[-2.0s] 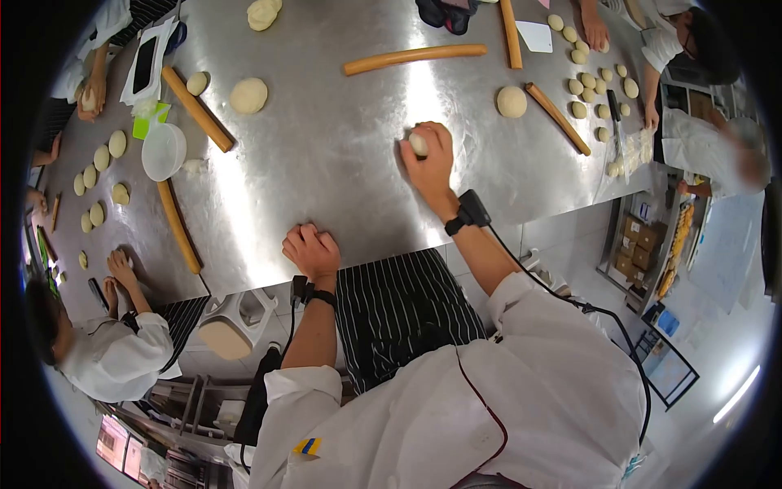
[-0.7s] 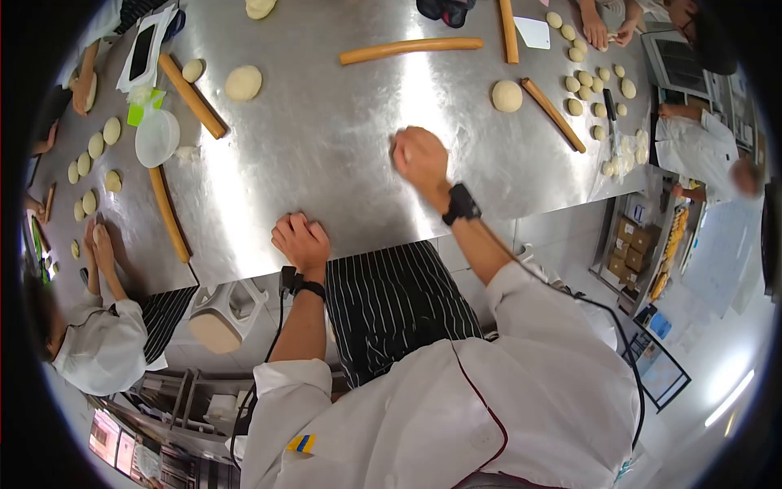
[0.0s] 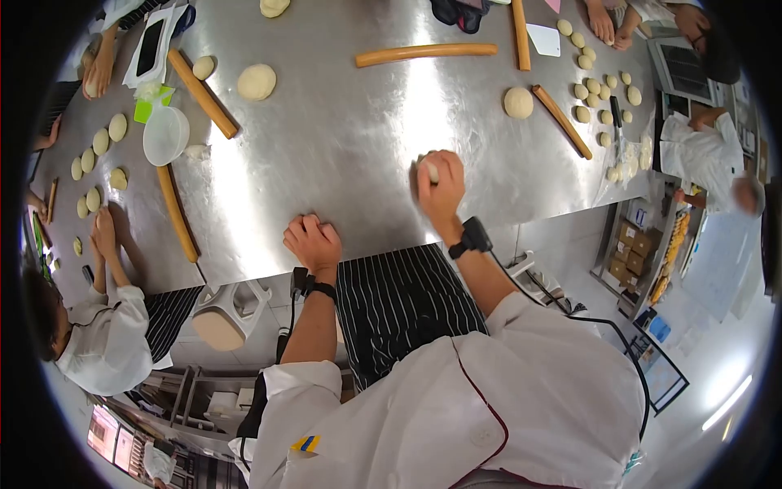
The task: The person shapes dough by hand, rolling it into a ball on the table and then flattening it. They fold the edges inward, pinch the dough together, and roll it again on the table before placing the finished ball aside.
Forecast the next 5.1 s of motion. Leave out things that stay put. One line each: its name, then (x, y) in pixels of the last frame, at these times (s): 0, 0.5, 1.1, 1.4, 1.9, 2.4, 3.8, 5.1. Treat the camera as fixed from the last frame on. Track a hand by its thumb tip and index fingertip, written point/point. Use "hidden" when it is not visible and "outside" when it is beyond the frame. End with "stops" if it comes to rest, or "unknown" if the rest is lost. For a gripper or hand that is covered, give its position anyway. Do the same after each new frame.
large dough ball: (433, 172) (403, 169) (404, 128) (441, 170) (433, 183) (410, 181) (428, 147) (438, 157)
right hand: (423, 162)/(428, 159) (391, 157)/(392, 158) (389, 125)/(401, 108) (425, 166)/(432, 154) (424, 177)/(428, 171) (398, 168)/(399, 165) (417, 137)/(419, 135) (430, 146)/(433, 144)

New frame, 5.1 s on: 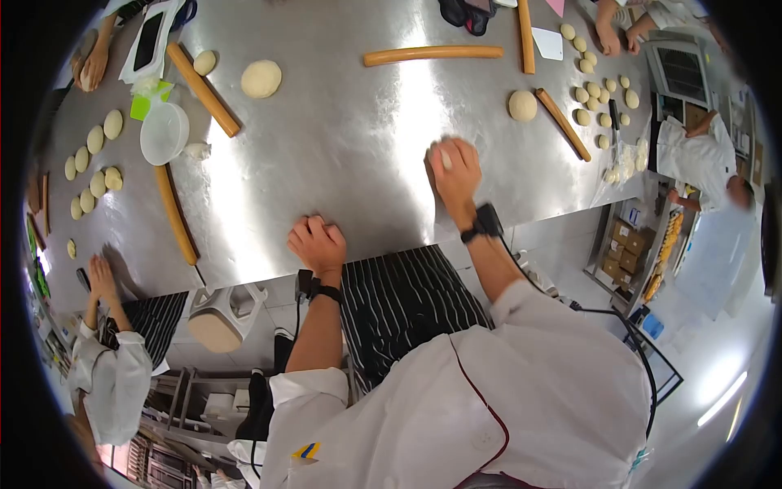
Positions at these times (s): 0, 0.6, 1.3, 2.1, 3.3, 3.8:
large dough ball: (446, 159) (428, 181) (430, 124) (410, 155) (420, 172) (437, 170)
right hand: (437, 148)/(441, 146) (415, 168)/(420, 167) (421, 120)/(421, 117) (397, 148)/(397, 147) (421, 162)/(420, 148) (426, 164)/(436, 152)

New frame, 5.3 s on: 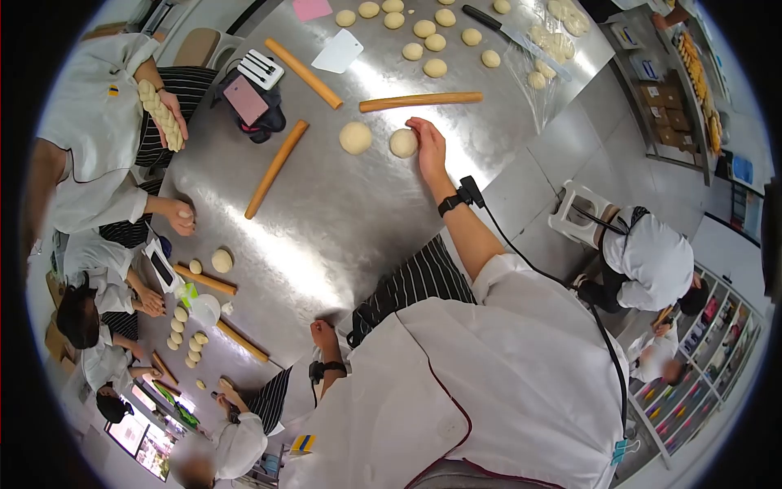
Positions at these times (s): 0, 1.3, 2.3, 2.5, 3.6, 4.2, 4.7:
small dough ball: (490, 59) (490, 59) (492, 58) (467, 93) (461, 138) (456, 166) (441, 170)
small dough ball: (435, 67) (435, 67) (435, 67) (435, 67) (435, 67) (428, 68) (438, 97)
left hand: (317, 318)/(318, 319) (276, 266)/(272, 261) (360, 211)/(360, 205) (431, 102)/(438, 98) (436, 129)/(454, 121) (453, 151)/(458, 147) (446, 160)/(441, 154)
right hand: (423, 121)/(409, 117) (473, 213)/(470, 203) (489, 54)/(490, 52) (466, 87)/(461, 76) (457, 142)/(456, 127) (428, 75)/(430, 57) (432, 101)/(428, 100)

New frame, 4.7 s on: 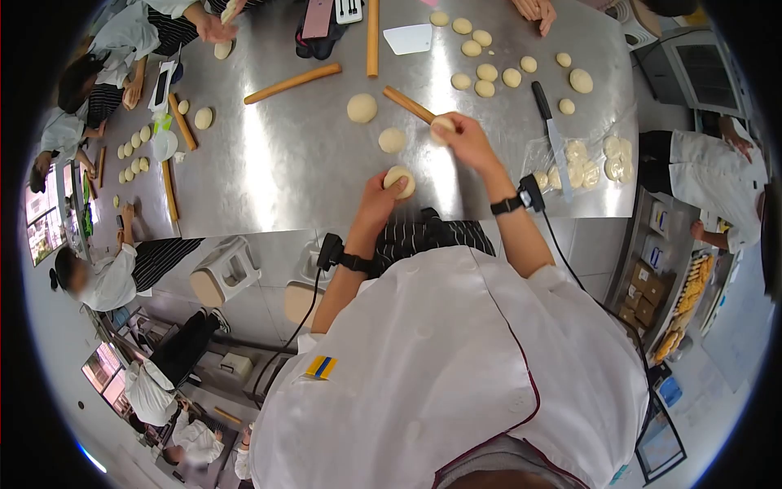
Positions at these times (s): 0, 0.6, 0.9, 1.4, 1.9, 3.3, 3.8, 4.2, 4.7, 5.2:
small dough ball: (398, 182) (407, 184) (394, 184) (290, 175) (237, 179) (205, 158) (196, 154) (202, 168) (215, 174) (231, 192)
small dough ball: (442, 128) (415, 173) (404, 174) (304, 168) (258, 166) (222, 146) (211, 144) (220, 157) (232, 164) (251, 182)
left hand: (406, 177)/(409, 171) (410, 180)/(419, 167) (396, 182)/(406, 163) (305, 167)/(311, 158) (240, 172)/(247, 159) (219, 116)/(245, 103) (207, 131)/(217, 99) (228, 125)/(246, 99) (228, 135)/(234, 105) (253, 151)/(269, 133)
right hand: (433, 127)/(433, 125) (407, 170)/(404, 158) (395, 173)/(391, 159) (290, 174)/(297, 153) (252, 150)/(269, 158) (191, 172)/(202, 115) (213, 124)/(213, 89) (195, 171)/(181, 109) (214, 160)/(204, 142) (234, 166)/(225, 152)

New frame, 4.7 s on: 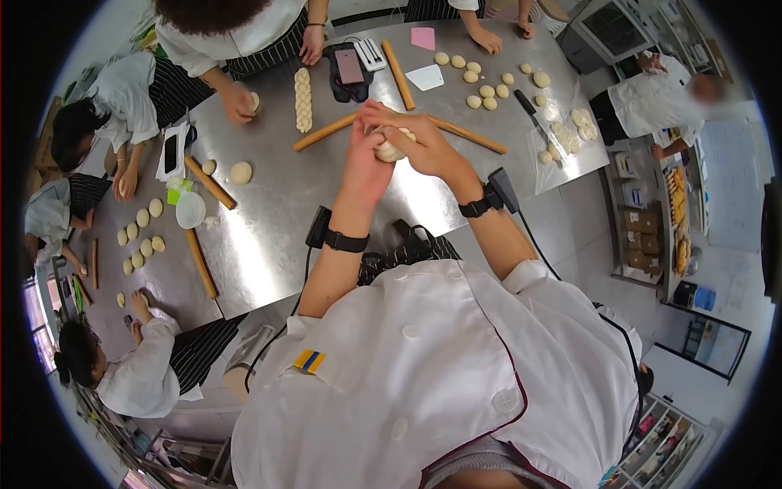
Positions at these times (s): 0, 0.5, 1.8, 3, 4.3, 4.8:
small dough ball: (393, 144) (404, 164) (402, 156) (396, 175) (407, 171) (397, 171)
small dough ball: (393, 144) (404, 164) (402, 156) (396, 175) (407, 171) (397, 171)
left hand: (377, 123)/(374, 102) (402, 138)/(408, 126) (393, 141)/(409, 133) (393, 162)/(396, 142) (406, 158)/(418, 147) (388, 151)/(404, 143)
right hand: (388, 133)/(366, 122) (395, 146)/(371, 141) (382, 167)/(376, 136) (394, 147)/(393, 115) (394, 201)/(386, 134) (398, 170)/(391, 144)

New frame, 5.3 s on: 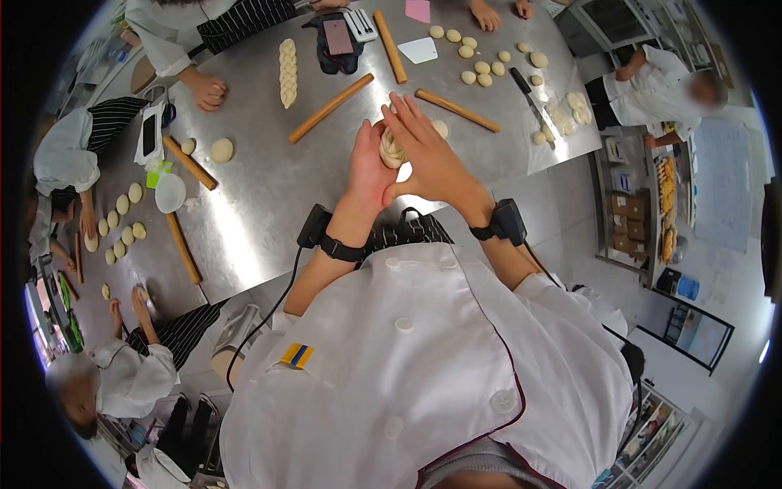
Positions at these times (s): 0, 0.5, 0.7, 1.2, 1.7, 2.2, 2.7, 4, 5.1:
small dough ball: (392, 148) (396, 146) (400, 133) (406, 130) (406, 143) (387, 142) (385, 133) (392, 125) (396, 131)
small dough ball: (392, 148) (396, 146) (400, 133) (406, 130) (406, 143) (387, 142) (385, 133) (392, 125) (396, 131)
left hand: (367, 120)/(399, 114) (380, 131)/(399, 119) (379, 118)/(405, 105) (376, 114)/(406, 102) (398, 123)/(414, 112) (381, 113)/(410, 99) (380, 111)/(403, 97) stops
right hand: (380, 183)/(385, 112) (389, 138)/(396, 91) (391, 136)/(408, 84) (395, 139)/(397, 87) (397, 128)/(380, 90) (377, 141)/(365, 87) (378, 138)/(370, 91) (382, 126)/(378, 82) (387, 133)/(398, 83)

